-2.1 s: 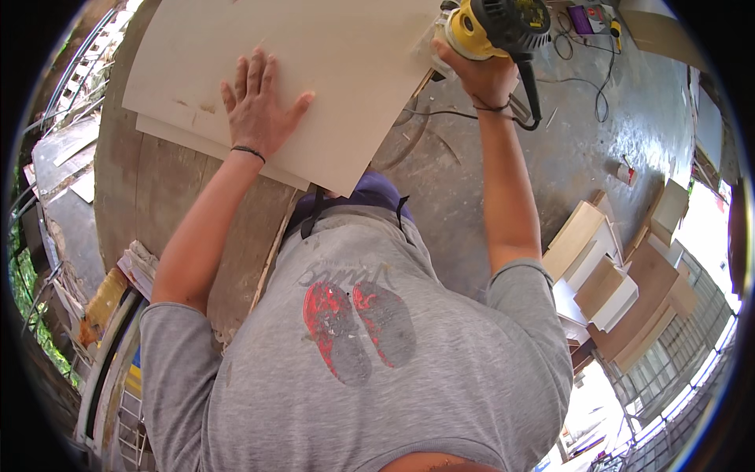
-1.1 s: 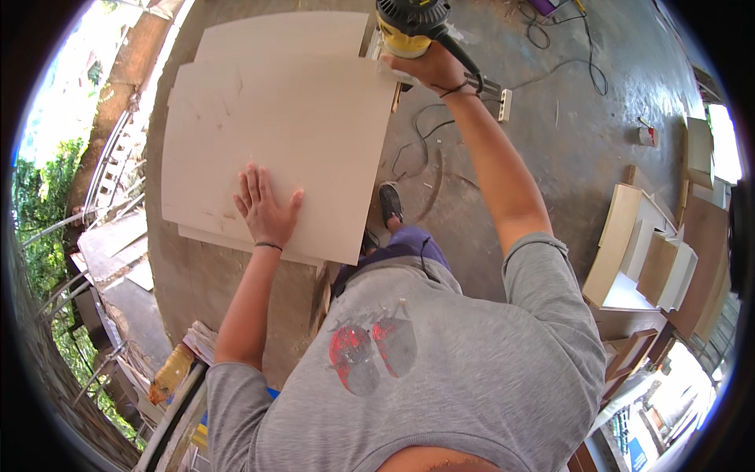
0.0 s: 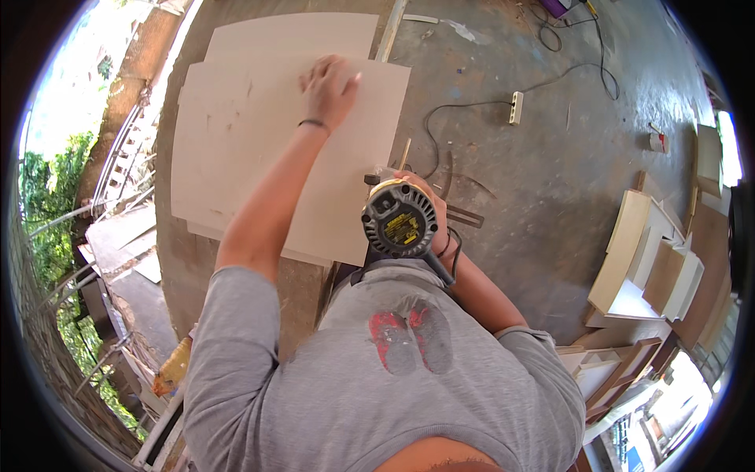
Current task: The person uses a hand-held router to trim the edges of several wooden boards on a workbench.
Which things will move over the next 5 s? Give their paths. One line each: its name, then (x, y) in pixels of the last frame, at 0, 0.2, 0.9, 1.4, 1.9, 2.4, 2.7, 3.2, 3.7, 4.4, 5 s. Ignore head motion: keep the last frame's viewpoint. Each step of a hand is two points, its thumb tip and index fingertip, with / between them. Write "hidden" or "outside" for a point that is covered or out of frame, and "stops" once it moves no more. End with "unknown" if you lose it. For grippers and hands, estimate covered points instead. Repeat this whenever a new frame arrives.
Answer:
yellow and black hand-held router: (398, 215) (401, 211) (438, 31) (455, 46) (428, 94) (421, 211) (399, 273) (488, 287) (548, 261) (568, 238) (573, 238)
pale wooden board with small smudges: (287, 156) (288, 153) (281, 158) (281, 158) (281, 158) (281, 158) (281, 158) (281, 158) (269, 148) (191, 243) (187, 213)
left hand: (353, 79)/(344, 65) (324, 113)/(304, 93) (329, 112)/(307, 91) (327, 109)/(306, 90) (349, 116)/(319, 85) (350, 108)/(320, 81) (352, 110)/(328, 84) (371, 252)/(357, 229) (351, 218)/(364, 216) (179, 339)/(176, 325) (120, 237)/(128, 230)
right hand: (393, 209)/(399, 179) (394, 201)/(397, 174) (407, 65)/(421, 39) (416, 84)/(428, 50) (389, 135)/(402, 106) (382, 234)/(388, 204) (383, 265)/(384, 242) (448, 286)/(481, 268) (509, 260)/(548, 242) (537, 240)/(563, 221) (546, 240)/(570, 223)

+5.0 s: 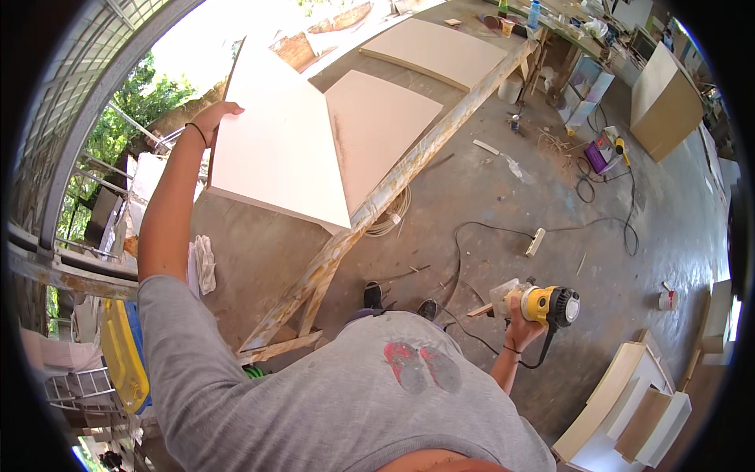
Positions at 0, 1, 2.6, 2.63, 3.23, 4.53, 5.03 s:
yellow and black hand-held router: (543, 304) (579, 326) (605, 261) (602, 265) (563, 306) (414, 187) (409, 182)
pale wooden board with small smudges: (278, 139) (391, 65) (468, 60) (468, 60) hidden hidden hidden
pale wooden board with a long brown streak: (373, 130) (373, 130) (373, 130) (373, 130) (345, 149) (339, 166) (339, 170)
left hand: (243, 107)/(244, 113) (332, 55)/(341, 58) (377, 178)/(357, 159) (362, 192)/(338, 176) (314, 207)/(308, 216) (320, 242)/(329, 221) (318, 241)/(328, 222)
right hand: (516, 299)/(543, 292) (562, 310)/(582, 316) (581, 247)/(604, 253) (578, 253)/(602, 258) (537, 299)/(567, 295) (384, 205)/(398, 189) (379, 201)/(393, 186)

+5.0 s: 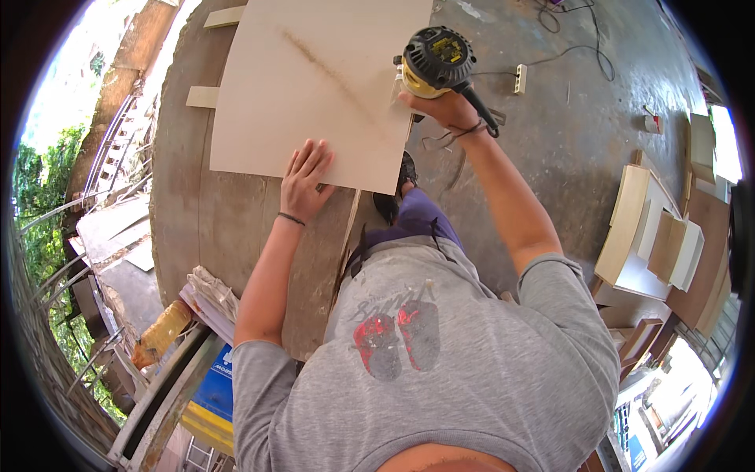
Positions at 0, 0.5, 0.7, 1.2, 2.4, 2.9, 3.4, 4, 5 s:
yellow and black hand-held router: (433, 64) (425, 94) (424, 123) (408, 182) (409, 184) (426, 137) (442, 66) outside outside
left hand: (330, 181)/(332, 152) (331, 177)/(332, 148) (332, 174)/(334, 147) (330, 171)/(333, 141) (334, 114)/(308, 94) (340, 116)/(313, 96) (340, 124)/(314, 100) (336, 130)/(313, 106) (366, 146)/(339, 111)
right hand: (403, 100)/(409, 74) (394, 131)/(402, 105) (392, 155)/(400, 129) (389, 205)/(393, 170) (396, 199)/(406, 163) (405, 157)/(406, 131) (403, 97)/(412, 77) (420, 20)/(433, 2) outside

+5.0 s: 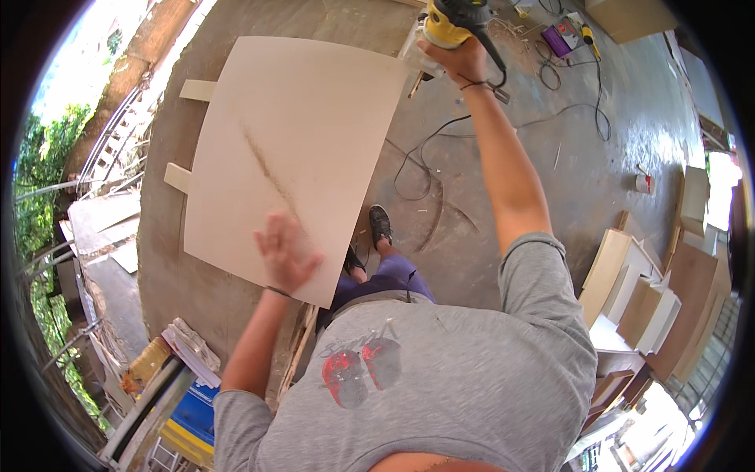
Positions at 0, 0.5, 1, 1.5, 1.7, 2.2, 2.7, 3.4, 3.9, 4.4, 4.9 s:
yellow and black hand-held router: (453, 20) (421, 196) (408, 189) (439, 39) (445, 12) (536, 96) (582, 234) (594, 291) (478, 256) (403, 225) (402, 215)
pale wooden board with a long brown streak: (289, 153) (292, 160) (295, 160) (296, 163) (296, 163) (296, 163) (281, 146) (285, 161) (271, 177) (286, 170) (277, 186)
left hand: (318, 251)/(294, 218) (347, 266)/(335, 233) (351, 267)/(334, 233) (350, 269)/(335, 236) (349, 267)/(334, 235) (386, 152)/(378, 121) (404, 85)/(396, 60) (388, 256)/(406, 248) (260, 252)/(215, 241) (256, 215)/(208, 215) (309, 265)/(297, 228)
right hand: (422, 43)/(442, 26) (391, 205)/(401, 179) (374, 200)/(380, 184) (405, 71)/(420, 50) (415, 38)/(432, 21) (493, 104)/(521, 83) (550, 227)/(582, 217) (571, 276)/(598, 273) (431, 266)/(454, 237) (366, 248)/(373, 227) (363, 239)/(376, 216)

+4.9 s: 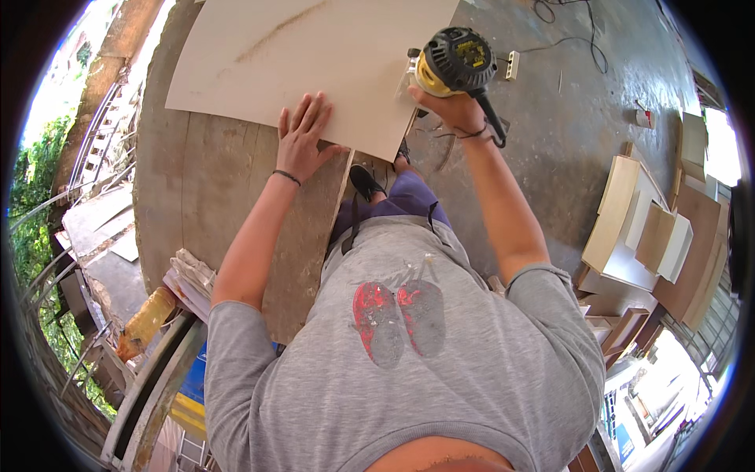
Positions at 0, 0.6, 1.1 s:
yellow and black hand-held router: (453, 65) (445, 81) (422, 137)
right hand: (413, 92)/(424, 70) (402, 112)/(412, 90) (386, 161)/(392, 141)

